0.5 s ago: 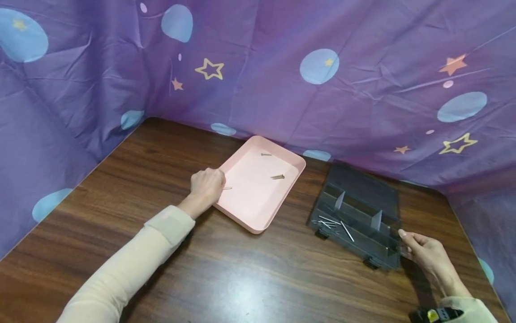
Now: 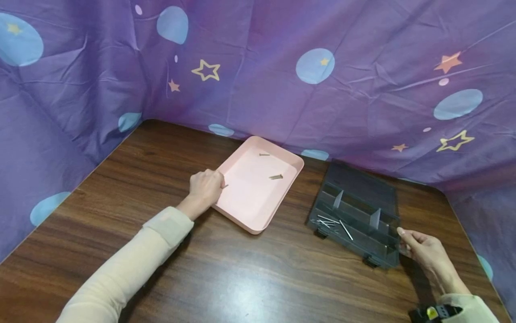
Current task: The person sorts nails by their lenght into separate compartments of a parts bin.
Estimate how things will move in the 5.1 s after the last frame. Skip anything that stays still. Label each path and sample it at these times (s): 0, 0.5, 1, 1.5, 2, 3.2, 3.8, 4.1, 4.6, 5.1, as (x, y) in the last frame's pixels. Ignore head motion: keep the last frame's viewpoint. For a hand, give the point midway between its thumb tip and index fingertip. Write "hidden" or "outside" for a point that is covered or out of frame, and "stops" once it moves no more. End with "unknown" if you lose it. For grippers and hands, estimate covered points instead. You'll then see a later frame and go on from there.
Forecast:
short brass nail: (225, 187) (225, 186) (225, 185) (226, 183) (228, 181) (283, 178) (304, 184) (312, 187) (323, 192) (335, 192)
left hand: (231, 186) (233, 185) (234, 185) (235, 183) (234, 183) (286, 183) (306, 187) (314, 190) (325, 194) (336, 194)

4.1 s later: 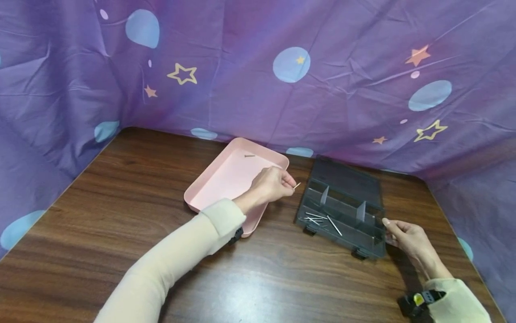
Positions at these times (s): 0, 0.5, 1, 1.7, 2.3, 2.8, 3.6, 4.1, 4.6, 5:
short brass nail: (297, 186) (307, 189) (318, 188) (334, 190) (337, 197) (336, 198) (335, 204) stops
left hand: (299, 188) (310, 191) (321, 191) (337, 192) (340, 198) (340, 199) (341, 201) (334, 191) (299, 175) (275, 170)

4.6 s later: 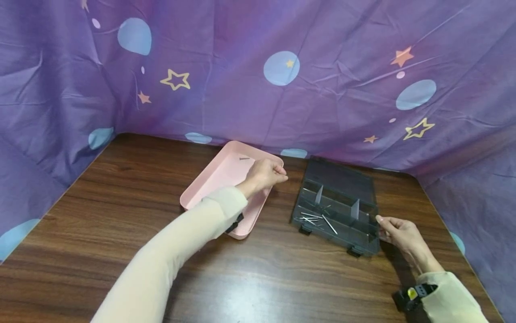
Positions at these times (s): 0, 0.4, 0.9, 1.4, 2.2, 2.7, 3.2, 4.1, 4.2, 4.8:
brass nail: (257, 178) (257, 178) (257, 178) (257, 178) (258, 177) (257, 176) (255, 172) (264, 164) (267, 163) (298, 170)
left hand: (293, 176) (269, 171) (261, 172) (259, 177) (259, 178) (257, 176) (256, 174) (264, 168) (268, 167) (299, 173)

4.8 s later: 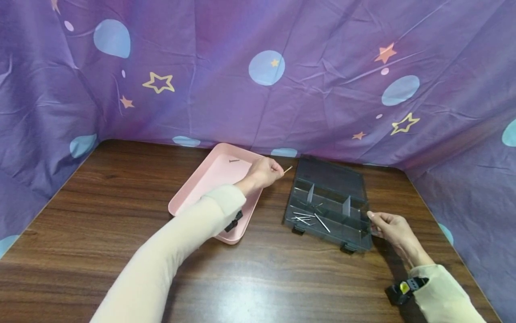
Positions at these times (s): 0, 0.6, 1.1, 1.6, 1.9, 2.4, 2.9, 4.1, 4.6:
brass nail: (288, 170) (310, 182) (323, 188) (324, 193) (325, 195) (322, 208) stops
left hand: (289, 173) (311, 184) (322, 190) (323, 195) (324, 196) (325, 197) (325, 196) (286, 168) (267, 167)

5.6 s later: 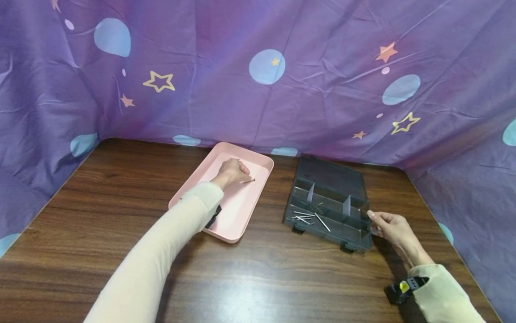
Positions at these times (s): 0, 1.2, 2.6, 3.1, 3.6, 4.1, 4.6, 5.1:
brass nail: (250, 180) (249, 179) (252, 166) (264, 163) (283, 167) (300, 172) (314, 182) (321, 188)
left hand: (257, 177) (254, 181) (259, 167) (268, 166) (288, 170) (305, 176) (317, 184) (324, 189)

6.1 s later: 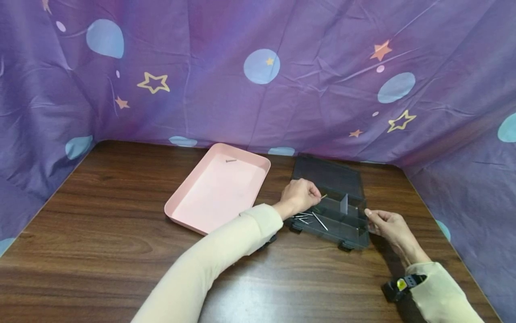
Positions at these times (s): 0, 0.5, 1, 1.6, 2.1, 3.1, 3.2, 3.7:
left hand: (325, 197) (325, 199) (325, 199) (317, 184) (275, 159) (239, 158) (238, 158) (235, 160)

